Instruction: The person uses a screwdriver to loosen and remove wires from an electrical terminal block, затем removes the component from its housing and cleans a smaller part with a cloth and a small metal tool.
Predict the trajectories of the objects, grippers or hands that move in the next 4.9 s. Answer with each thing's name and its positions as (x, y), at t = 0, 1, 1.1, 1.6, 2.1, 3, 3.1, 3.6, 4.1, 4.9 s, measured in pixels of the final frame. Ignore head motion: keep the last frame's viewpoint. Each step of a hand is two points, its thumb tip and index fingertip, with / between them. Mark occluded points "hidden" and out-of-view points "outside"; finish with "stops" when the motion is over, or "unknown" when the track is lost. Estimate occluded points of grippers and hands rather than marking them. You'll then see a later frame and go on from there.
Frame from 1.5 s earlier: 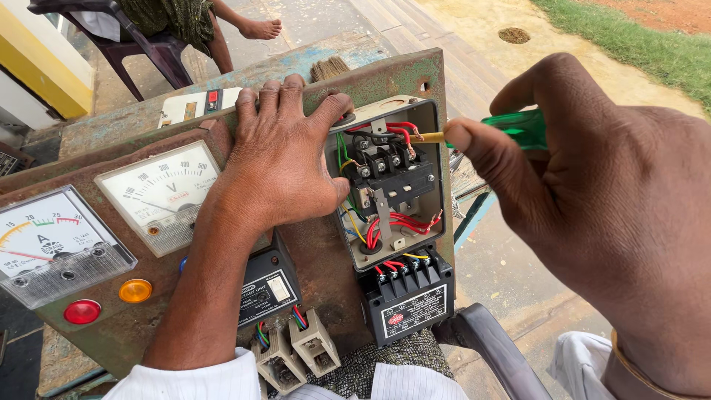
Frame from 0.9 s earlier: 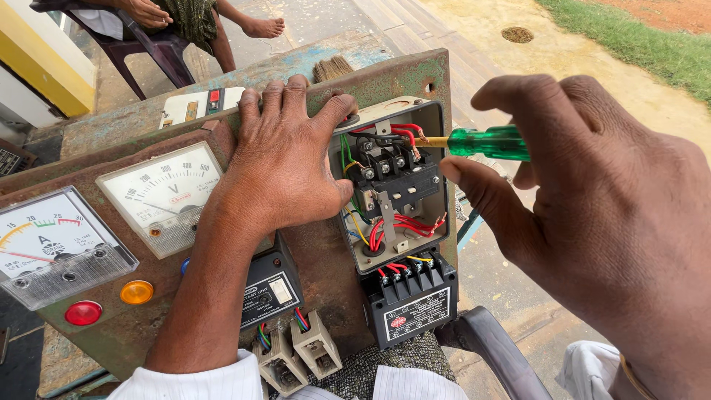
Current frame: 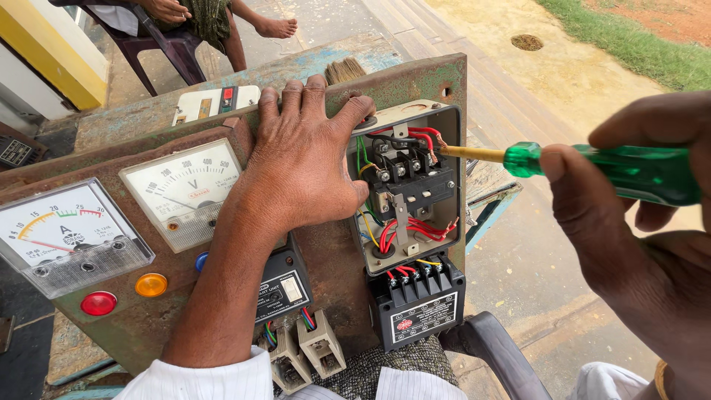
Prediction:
green-handled screwdriver: (561, 164) (451, 185) (445, 187) (430, 193) (422, 194) (415, 177) (417, 173) (413, 165) (394, 172) (391, 175)
left hand: (359, 192)/(362, 100) (359, 190)/(363, 96) (360, 190)/(364, 96) (353, 187)/(365, 94) (354, 187)/(361, 94) (348, 183)/(356, 89) stops
right hand: (530, 159)/(565, 147) (446, 187)/(491, 168) (435, 194)/(477, 177) (428, 206)/(460, 188) (422, 204)/(459, 185) (415, 186)/(444, 168) (415, 185)/(446, 167) (418, 187)/(436, 150) (405, 198)/(416, 165) (398, 208)/(405, 152)

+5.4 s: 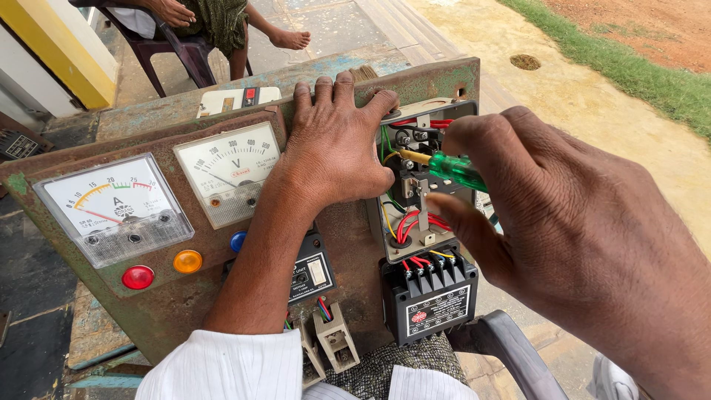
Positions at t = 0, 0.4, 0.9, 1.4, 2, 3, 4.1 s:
green-handled screwdriver: (452, 168) (422, 163) (454, 173) (423, 164) (581, 133) (499, 230) (505, 220)
right hand: (452, 213)/(457, 149) (459, 224)/(446, 162) (465, 235)/(419, 169) (458, 218)/(450, 155) (574, 163)/(627, 115) (401, 209)/(452, 150) (397, 197)/(455, 158)

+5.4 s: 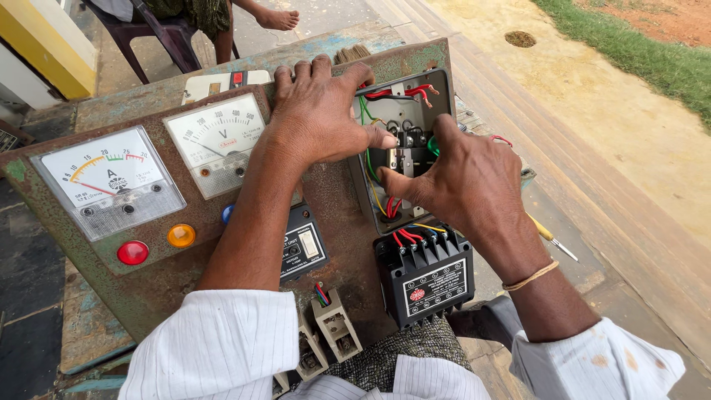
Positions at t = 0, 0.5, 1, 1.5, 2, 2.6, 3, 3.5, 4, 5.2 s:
green-handled screwdriver: (500, 198) (470, 143) (594, 169) (550, 142) (504, 136) (501, 124) (474, 133) (459, 136) (461, 161) (466, 175)
rusty control panel board with meters: (302, 198) (295, 201) (293, 201) (288, 204) (289, 213) (277, 197) (275, 199) (274, 219) (274, 219) (271, 229)
black contactor block with screw terminals: (411, 152) (425, 149) (522, 116) (480, 154) (443, 153) (433, 143) (417, 154) (407, 161) (407, 181) (412, 191)
left hand: (391, 146)/(367, 71) (392, 115)/(362, 73) (385, 106)/(361, 70) (337, 108)/(345, 61) (316, 94)/(338, 67) (263, 60)/(284, 31) (259, 81)/(273, 61) (281, 155)/(256, 117) (260, 262)/(245, 191) (328, 205)/(313, 179)
right hand: (382, 181)/(438, 149) (411, 172)/(455, 134) (546, 113)/(566, 99) (494, 147)/(525, 131) (447, 152)/(488, 127) (442, 138)/(482, 121) (419, 155)/(457, 131) (404, 164)/(445, 139) (399, 190)/(443, 152) (407, 201)/(451, 163)

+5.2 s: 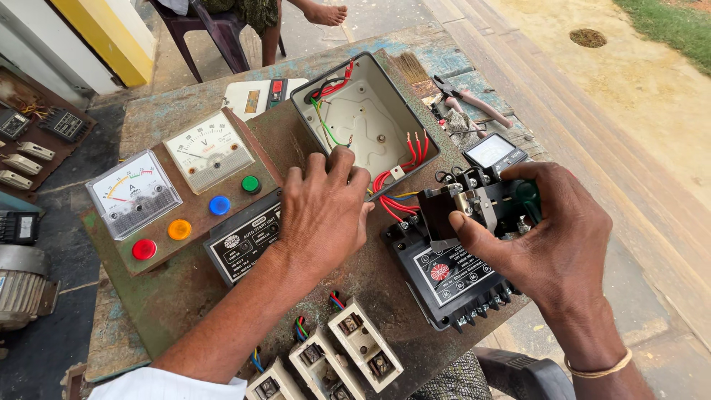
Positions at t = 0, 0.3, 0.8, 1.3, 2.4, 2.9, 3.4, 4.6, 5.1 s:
green-handled screwdriver: (527, 197) (528, 202) (492, 193) (459, 164) (478, 190) (470, 198) (474, 198) (456, 202) (485, 219)
rusty control panel board with meters: (314, 237) (314, 236) (295, 227) (300, 212) (310, 214) (314, 201) (302, 212) (236, 205) (228, 208)
black contactor block with screw terminals: (464, 209) (463, 211) (438, 206) (419, 182) (398, 183) (378, 186) (382, 187) (373, 201) (403, 213)
left hand: (372, 214)/(358, 188) (360, 210)/(361, 197) (342, 198)/(340, 188) (340, 189)/(342, 172) (348, 182)/(348, 177) (353, 166)/(347, 160) (349, 328)/(336, 241) (205, 305)/(227, 256) (356, 262)/(318, 191)
right hand: (459, 219)/(510, 181) (456, 223)/(510, 184) (429, 219)/(479, 174) (400, 195)/(445, 153) (381, 190)/(424, 156) (358, 195)/(409, 161) (361, 197)/(415, 168) (354, 204)/(400, 175) (385, 220)/(427, 188)

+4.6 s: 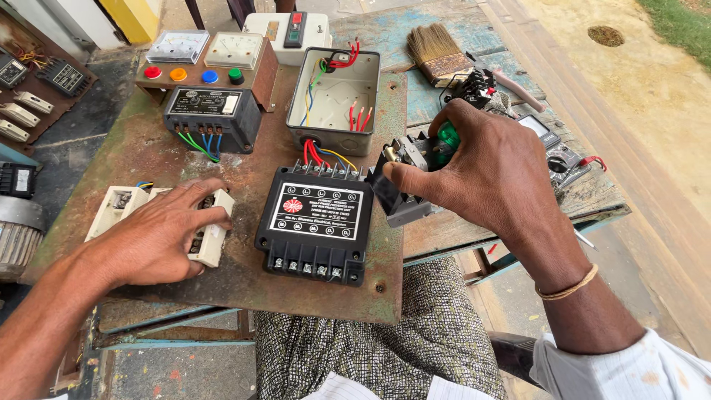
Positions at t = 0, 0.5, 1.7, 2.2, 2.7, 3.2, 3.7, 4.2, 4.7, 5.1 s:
green-handled screwdriver: (511, 184) (530, 209) (508, 189) (526, 173) (487, 223) (410, 194) (459, 222) (503, 205) (488, 185) (336, 113)
rusty control panel board with meters: (244, 167) (240, 168) (192, 160) (181, 174) (182, 170) (174, 175) (173, 176) (166, 175) (162, 171) (161, 172)
black contactor block with screw terminals: (407, 176) (430, 195) (413, 172) (439, 148) (381, 214) (342, 235) stops
grey patterned cloth rag: (578, 186) (578, 186) (578, 186) (578, 186) (578, 186) (578, 186) (578, 186) (578, 186) (480, 171) (415, 175)
left hand: (202, 273)/(230, 222) (377, 243)/(341, 160) (222, 283)/(231, 201) (198, 299)/(210, 217) (345, 239)/(342, 184) (311, 245)/(295, 197) (307, 251)/(292, 205) (299, 249)/(280, 200) (197, 236)/(155, 208) (113, 263)/(70, 249)
right hand: (392, 176)/(444, 148) (415, 200)/(464, 170) (407, 174)/(455, 148) (429, 145)/(480, 133) (378, 215)/(424, 184) (361, 208)/(398, 197) (390, 208)/(390, 196) (430, 187)/(444, 167) (418, 155)/(432, 138) (300, 118)/(325, 102)

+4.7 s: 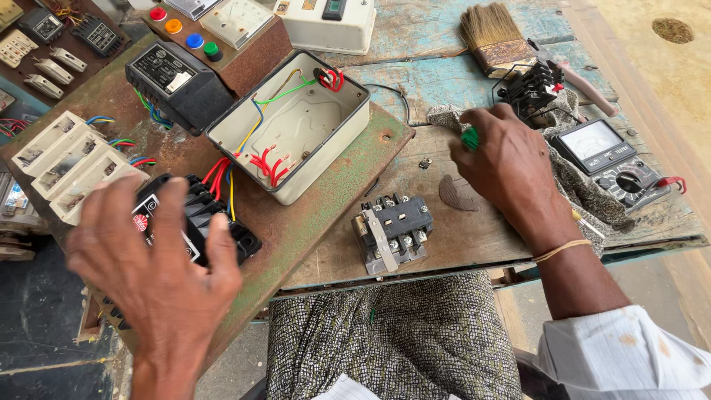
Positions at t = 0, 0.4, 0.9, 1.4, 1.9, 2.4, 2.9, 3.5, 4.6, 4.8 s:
green-handled screwdriver: (531, 182) (370, 97) (422, 98) (494, 99) (560, 226) (680, 195) (690, 212) (701, 231) (650, 177) (619, 124)
rusty control panel board with meters: (189, 151) (187, 152) (190, 132) (185, 128) stops
grey patterned cloth rag: (544, 167) (498, 169) (498, 169) (498, 169) (498, 169) (523, 193) (551, 194) (547, 219) (546, 185) (545, 181)
black analog multimeter: (609, 162) (609, 162) (609, 162) (609, 162) (609, 162) (567, 151) (620, 141) (591, 158) (590, 136) (590, 136)
left hand: (223, 222)/(181, 191) (135, 247)/(90, 229) (81, 217)/(73, 204) unknown
right hand: (455, 146)/(471, 128) (333, 99)/(358, 84) (347, 109)/(358, 109) (445, 113)/(454, 90) (485, 194)/(492, 184) (537, 181)/(587, 129) (586, 177)/(639, 145) (560, 188)/(620, 140) (544, 158)/(545, 135) (507, 114)/(535, 54)

